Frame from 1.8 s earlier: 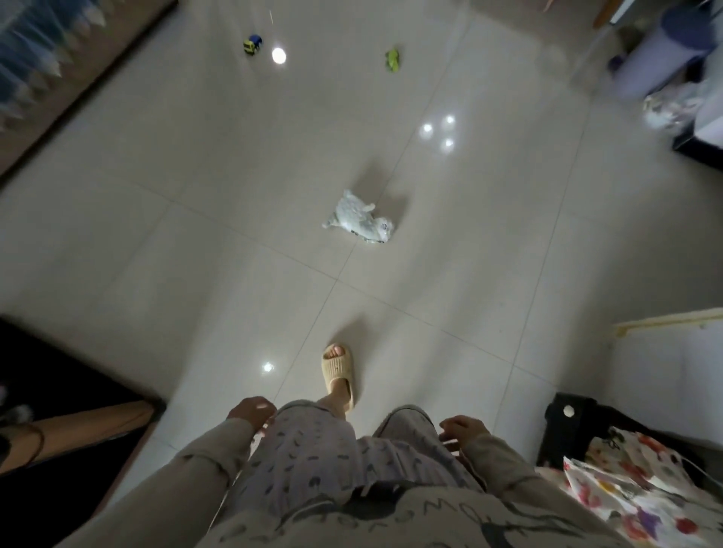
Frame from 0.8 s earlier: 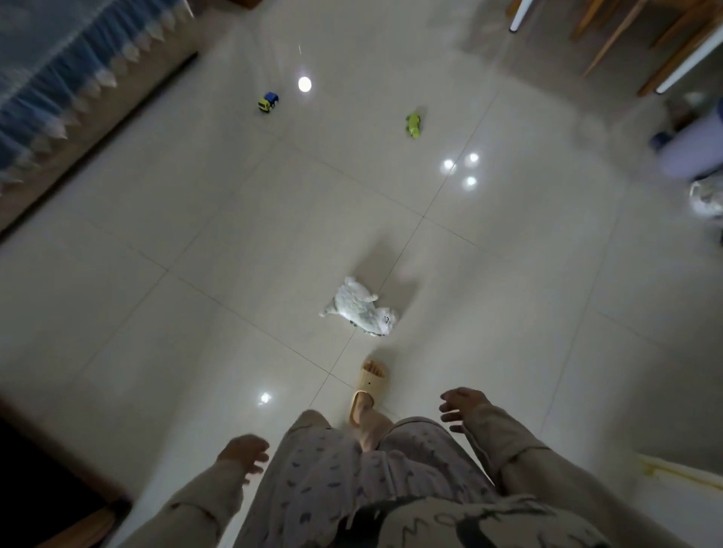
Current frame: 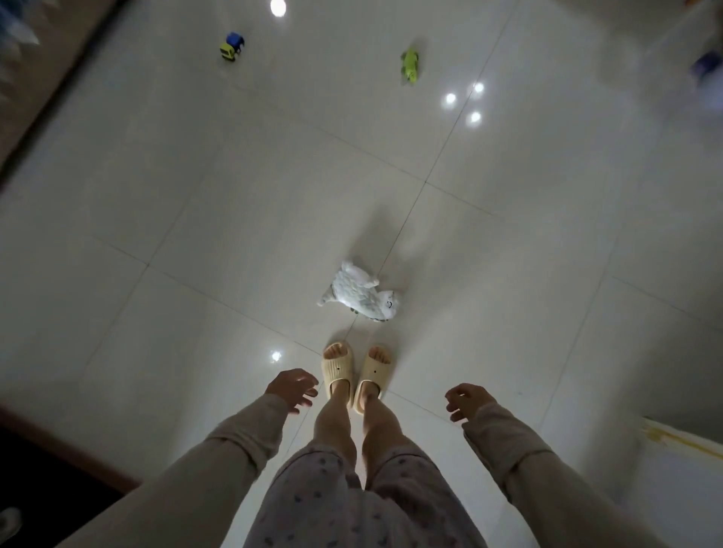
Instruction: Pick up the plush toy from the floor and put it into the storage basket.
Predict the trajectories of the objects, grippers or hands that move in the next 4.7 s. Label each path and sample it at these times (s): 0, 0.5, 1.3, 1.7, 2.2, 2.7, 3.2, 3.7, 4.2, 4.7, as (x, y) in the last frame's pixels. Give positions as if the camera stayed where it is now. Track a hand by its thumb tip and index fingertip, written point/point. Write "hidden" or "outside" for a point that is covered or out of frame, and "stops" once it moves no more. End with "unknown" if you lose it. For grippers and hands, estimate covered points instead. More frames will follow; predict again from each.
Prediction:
grey-white plush dinosaur: (360, 293) (360, 293) (358, 321) (343, 358) (348, 358) (334, 282) (334, 94) outside outside outside
left hand: (310, 382)/(316, 388) (336, 305)/(336, 309) (326, 301)/(327, 308) (283, 333)/(287, 340) (266, 349)/(276, 350) (252, 285)/(264, 285) (258, 80)/(265, 87) outside outside outside
right hand: (450, 397)/(446, 401) (399, 316)/(398, 319) (397, 315)/(404, 316) (413, 348)/(415, 342) (438, 335)/(434, 326) (424, 246)/(420, 239) (427, 79)/(427, 78) outside outside outside

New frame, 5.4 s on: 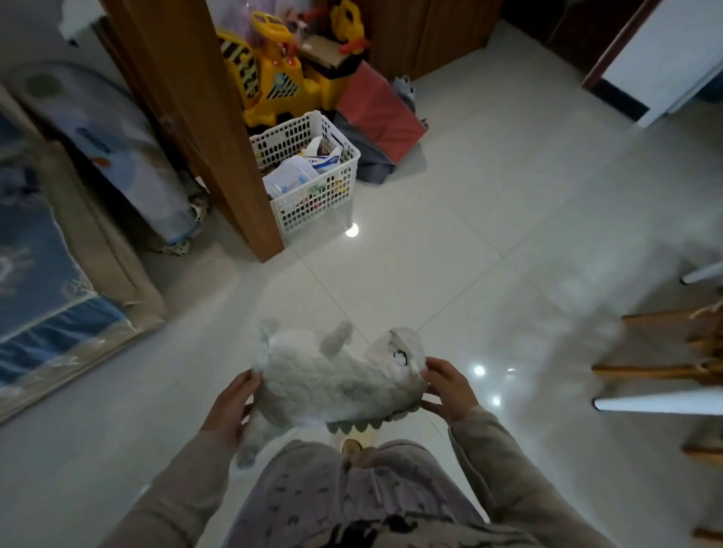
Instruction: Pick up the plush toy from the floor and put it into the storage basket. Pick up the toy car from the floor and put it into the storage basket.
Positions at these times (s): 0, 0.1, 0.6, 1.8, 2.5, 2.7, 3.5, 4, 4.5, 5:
grey-white plush dinosaur: (333, 382) (330, 351) (333, 235) (321, 94) (291, 148) (288, 164) (283, 168) stops
left hand: (259, 376)/(266, 367) (257, 352)/(261, 342) (273, 232)/(276, 236) (284, 113)/(284, 113) (272, 160)/(272, 167) (269, 176)/(265, 179) (288, 152)/(292, 161) (285, 158)/(287, 156) (263, 121)/(267, 129) (368, 177)/(367, 177)
right hand: (420, 374)/(417, 362) (416, 340)/(412, 330) (402, 226)/(399, 225) (361, 74)/(356, 73) (315, 132)/(311, 130) (313, 151)/(312, 150) (341, 148)/(339, 151) (376, 110)/(374, 112) (368, 99)/(363, 102) (348, 98)/(351, 104)

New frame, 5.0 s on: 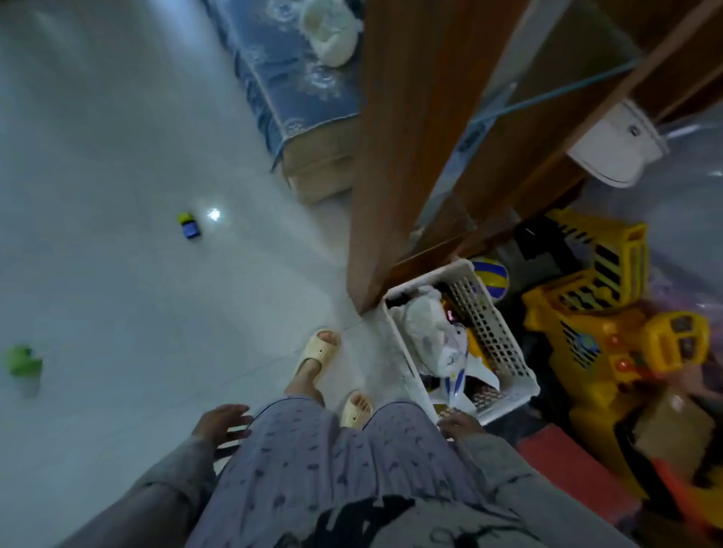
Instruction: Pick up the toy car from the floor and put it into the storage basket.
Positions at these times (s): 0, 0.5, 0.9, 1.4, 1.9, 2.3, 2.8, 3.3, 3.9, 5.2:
blue and yellow toy truck: (190, 225) (190, 225) (190, 225) (190, 225) (190, 225) (190, 225) (190, 225) (188, 222) (138, 189) outside
left hand: (242, 412)/(252, 413) (169, 486)/(178, 483) (67, 367)/(76, 366) (32, 289)/(42, 287) (37, 214)/(45, 216) (49, 170)/(54, 166) (104, 222)/(112, 223) (144, 268)/(149, 267) (72, 247)/(84, 247) (64, 302)/(67, 298)
right hand: (443, 428)/(436, 432) (352, 336)/(349, 335) (304, 321)/(308, 322) unknown

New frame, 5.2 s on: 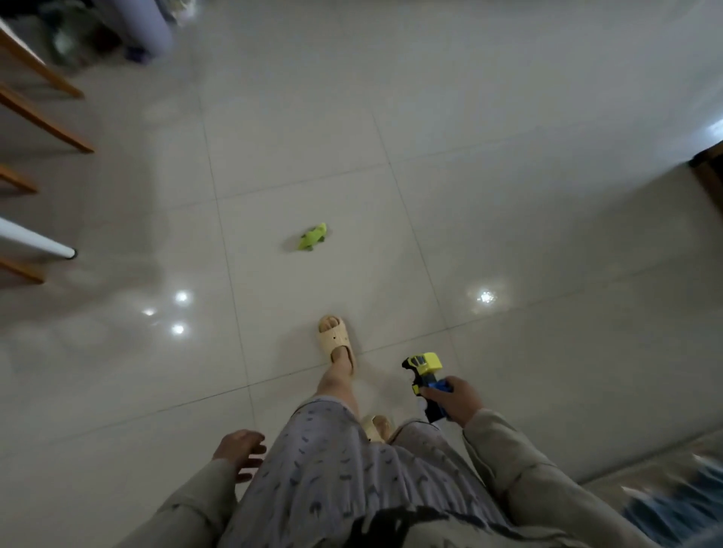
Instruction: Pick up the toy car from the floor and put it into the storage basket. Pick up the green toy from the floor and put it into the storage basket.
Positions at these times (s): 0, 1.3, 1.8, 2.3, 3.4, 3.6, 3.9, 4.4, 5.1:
blue and yellow toy truck: (429, 384) (402, 154) (383, 152) (355, 217) (368, 175) (383, 161) (403, 144) (379, 129) (272, 176)
green toy crocodile: (313, 236) (313, 236) (313, 236) (313, 236) (280, 201) (275, 190) (260, 167) (291, 220) (340, 316)
left hand: (264, 442)/(266, 448) (280, 204)/(283, 204) (297, 175)/(300, 187) (304, 221)/(303, 224) (290, 188)/(279, 208) (283, 179)/(271, 197) (266, 146)/(256, 178) (297, 196)/(291, 230) (330, 300)/(346, 323)
right hand: (420, 393)/(439, 397) (397, 159)/(413, 157) (379, 157)/(391, 154) (349, 220)/(358, 221) (365, 183)/(374, 176) (378, 169)/(393, 162) (398, 156)/(413, 145) (379, 133)/(390, 130) (280, 179)/(279, 168)

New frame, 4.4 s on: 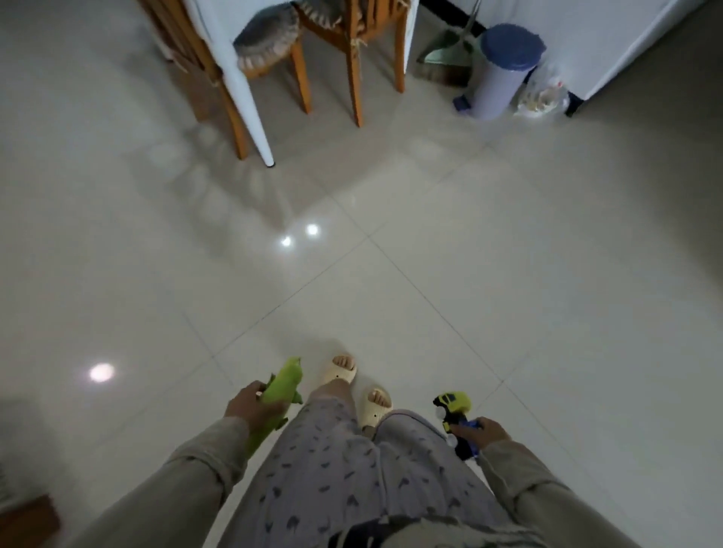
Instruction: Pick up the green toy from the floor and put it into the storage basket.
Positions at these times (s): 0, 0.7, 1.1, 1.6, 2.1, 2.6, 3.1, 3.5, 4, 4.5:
blue and yellow toy truck: (458, 423) (333, 338) (275, 277) (141, 222) outside outside outside outside outside outside
green toy crocodile: (276, 398) (203, 500) (79, 411) (42, 396) outside outside outside outside outside outside
left hand: (289, 403)/(275, 396) (202, 490)/(209, 502) (79, 401)/(78, 416) (38, 383)/(45, 403) outside outside outside outside outside outside
right hand: (449, 428)/(464, 437) (332, 348)/(345, 339) (274, 284)/(290, 280) (138, 230)/(160, 226) outside outside outside outside outside outside

